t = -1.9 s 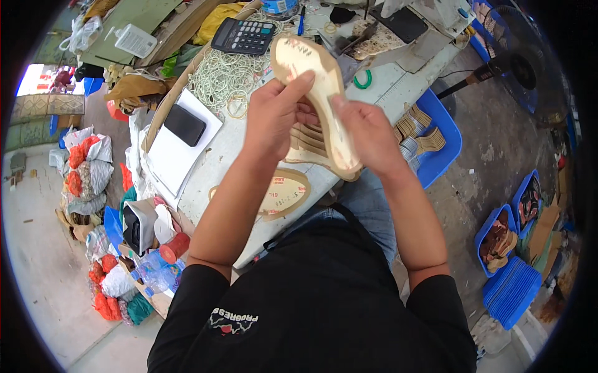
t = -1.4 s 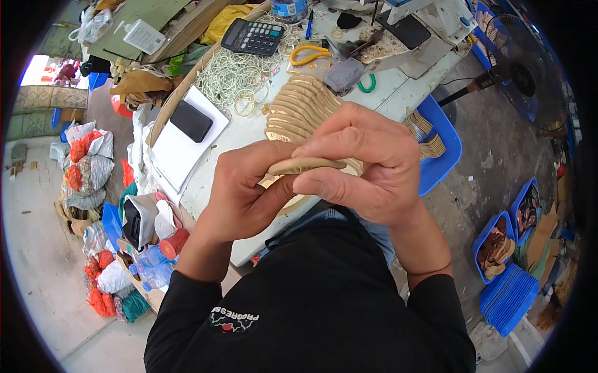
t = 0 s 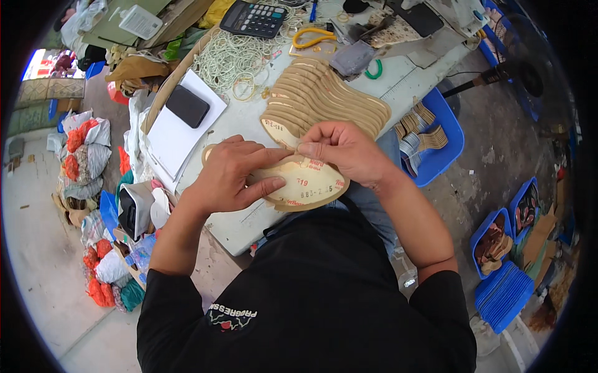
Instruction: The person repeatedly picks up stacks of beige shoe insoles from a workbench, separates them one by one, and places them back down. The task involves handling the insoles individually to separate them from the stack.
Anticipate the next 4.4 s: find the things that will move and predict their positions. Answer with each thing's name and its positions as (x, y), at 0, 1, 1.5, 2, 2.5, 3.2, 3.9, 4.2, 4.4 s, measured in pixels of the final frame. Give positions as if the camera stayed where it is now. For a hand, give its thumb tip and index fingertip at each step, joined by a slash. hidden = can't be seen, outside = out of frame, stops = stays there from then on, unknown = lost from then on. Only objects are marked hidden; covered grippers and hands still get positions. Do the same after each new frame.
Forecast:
beige insole with printed underside: (280, 179) (297, 145) (302, 128) (319, 142) (326, 60) (309, 88) (341, 77) (295, 141) (302, 153)
beige insole with printed underside: hidden (289, 173) (289, 173) (289, 173) (289, 173) (289, 173) (289, 173) (258, 179) (253, 191)
left hand: (280, 183)/(284, 154) (294, 144)/(307, 133) (305, 143)/(307, 129) (306, 143)/(310, 137) (316, 47)/(313, 49) (294, 74)/(298, 78) (334, 49)/(338, 59) (281, 187)/(267, 153) (254, 205)/(253, 178)
right hand: (303, 150)/(300, 151) (328, 155)/(324, 166) (320, 181)/(321, 172) (357, 122)/(344, 116) (366, 68)/(359, 68) (345, 49)/(367, 75) (359, 83)/(341, 101) (328, 164)/(347, 169) (324, 173)/(340, 171)

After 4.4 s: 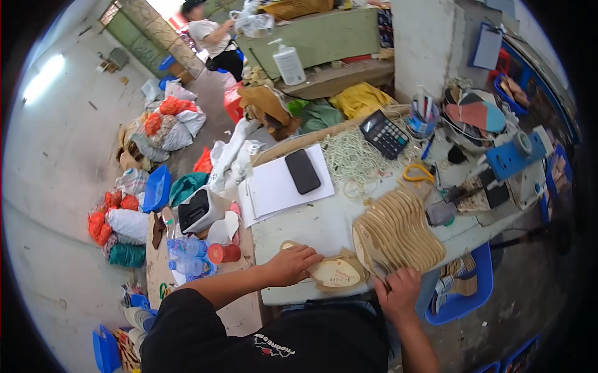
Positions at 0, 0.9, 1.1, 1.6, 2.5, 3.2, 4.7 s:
beige insole with printed underside: (373, 258) (368, 243) stops
beige insole with printed underside: (324, 268) (362, 268) (362, 268) (363, 268) (350, 263) (289, 263) (325, 268)
left hand: (310, 276)/(322, 257) (353, 269)/(365, 251) (353, 272)/(365, 253) (356, 273)/(365, 256) (369, 263)/(377, 258) (328, 246)/(342, 242) (335, 253)/(351, 248)
right hand: (379, 280)/(391, 283) (378, 257)/(374, 254) (377, 258)/(373, 258) (387, 252)/(383, 255) (386, 255)/(381, 245) (347, 251)/(349, 259) (346, 267)/(346, 256)

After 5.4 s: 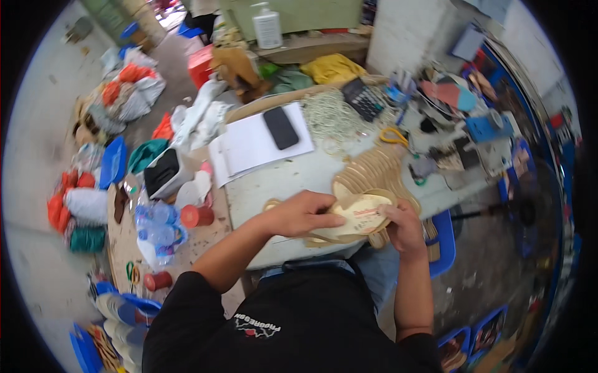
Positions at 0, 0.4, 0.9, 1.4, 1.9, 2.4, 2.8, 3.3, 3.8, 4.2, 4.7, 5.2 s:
beige insole with printed underside: (346, 216) (372, 205) (407, 166) (394, 155) (390, 179) (409, 183) (386, 185) (354, 211) (357, 202) stops
beige insole with printed underside: (313, 239) (313, 239) (313, 239) (313, 239) (313, 239) (313, 239) (313, 239) (307, 225) (330, 224) (335, 222) (346, 215) (375, 221)
left hand: (342, 220)/(332, 218) (369, 197)/(361, 190) (408, 155)/(403, 150) (387, 143)/(383, 144) (388, 168)/(387, 170) (414, 169)/(416, 170) (379, 184)/(371, 181) (284, 229)/(301, 211) (322, 235)/(339, 214) (333, 234)/(350, 216) (352, 224)/(355, 207) (370, 221)/(366, 207)
right hand: (384, 207)/(374, 201) (400, 214)/(393, 204) (429, 183)/(423, 177) (418, 161)/(424, 180) (422, 160)/(425, 179) (419, 194)/(405, 199) (394, 203)/(390, 213) (362, 225)/(375, 212) (353, 224)/(349, 215) (360, 217)/(357, 222) (374, 227)/(378, 222) (417, 223)/(412, 223)

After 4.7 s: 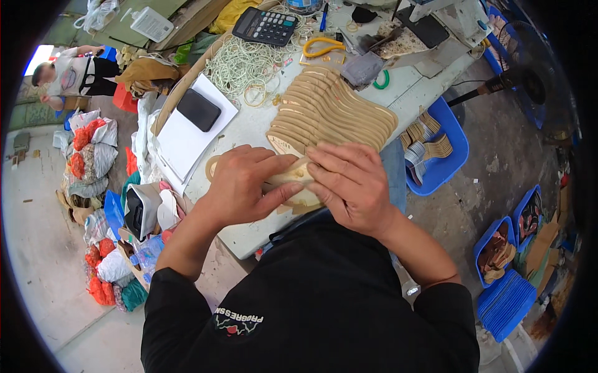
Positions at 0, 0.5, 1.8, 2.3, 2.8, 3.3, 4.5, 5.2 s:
beige insole with printed underside: (282, 179) (332, 168) (376, 176) (271, 161) (278, 155) (287, 132) (343, 89) (314, 73)
left hand: (296, 185)/(293, 162) (319, 170)/(311, 152) (353, 185)/(363, 175) (275, 162)/(290, 145) (282, 161)/(298, 144) (297, 148)/(303, 131) (326, 78)/(315, 78) (294, 63)/(296, 66)
right hand: (323, 178)/(325, 170) (387, 145)/(380, 147) (441, 333)/(440, 332) (330, 158)/(327, 170) (321, 160)/(327, 176) (321, 179)/(328, 170) (384, 94)/(370, 91) (350, 59)/(375, 73)

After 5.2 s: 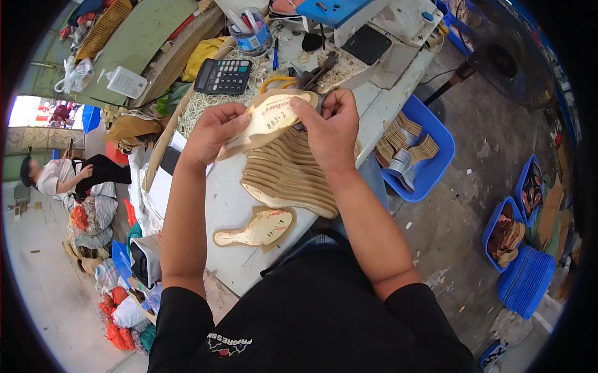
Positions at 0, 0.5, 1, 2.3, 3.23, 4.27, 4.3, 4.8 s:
beige insole with printed underside: (264, 123) (295, 155) (298, 128) (269, 201) stops
beige insole with printed underside: (255, 230) (255, 230) (255, 230) (238, 243) (250, 239) (275, 177) (273, 184) (295, 201)
left hand: (247, 116)/(251, 117) (287, 147)/(293, 142) (287, 110)/(294, 112) (236, 257)/(230, 237) (263, 232)/(259, 213) (276, 190)/(288, 179) (273, 189)/(286, 177) (286, 194)/(294, 191)
right hand: (295, 101)/(324, 106) (304, 102)/(324, 111) (314, 128)/(302, 143) (278, 209)/(278, 189) (289, 225)/(280, 210) (289, 229)/(293, 213) (296, 222)/(300, 208) (319, 177)/(309, 170)

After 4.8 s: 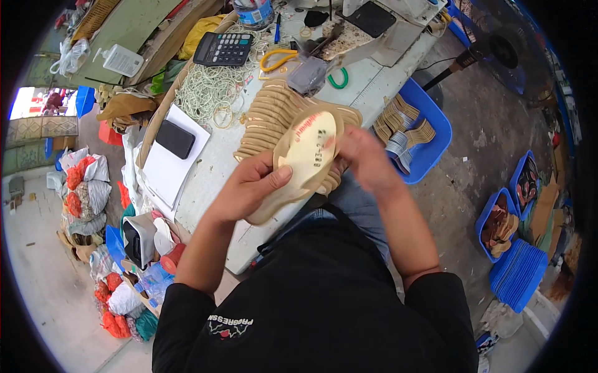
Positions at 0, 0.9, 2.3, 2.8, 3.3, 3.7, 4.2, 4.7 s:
beige insole with printed underside: (297, 166) (268, 81) (292, 140) (277, 188) (279, 195) (267, 181) hidden hidden
stack of beige insoles: (290, 126) (290, 126) (290, 126) (290, 126) (290, 126) (290, 132) (270, 165) (217, 200)
left hand: (287, 160)/(295, 159) (252, 75)/(249, 81) (289, 165)/(296, 143) (264, 202)/(268, 172) (237, 177)/(248, 159) (249, 199)/(265, 192) (269, 176)/(272, 163) (223, 207)/(180, 202)
right hand: (322, 143)/(311, 137) (297, 71)/(325, 85) (320, 150)/(322, 150) (300, 208)/(307, 196) (318, 208)/(303, 196) (278, 179)/(283, 155) (293, 177)/(290, 143) (253, 205)/(243, 193)

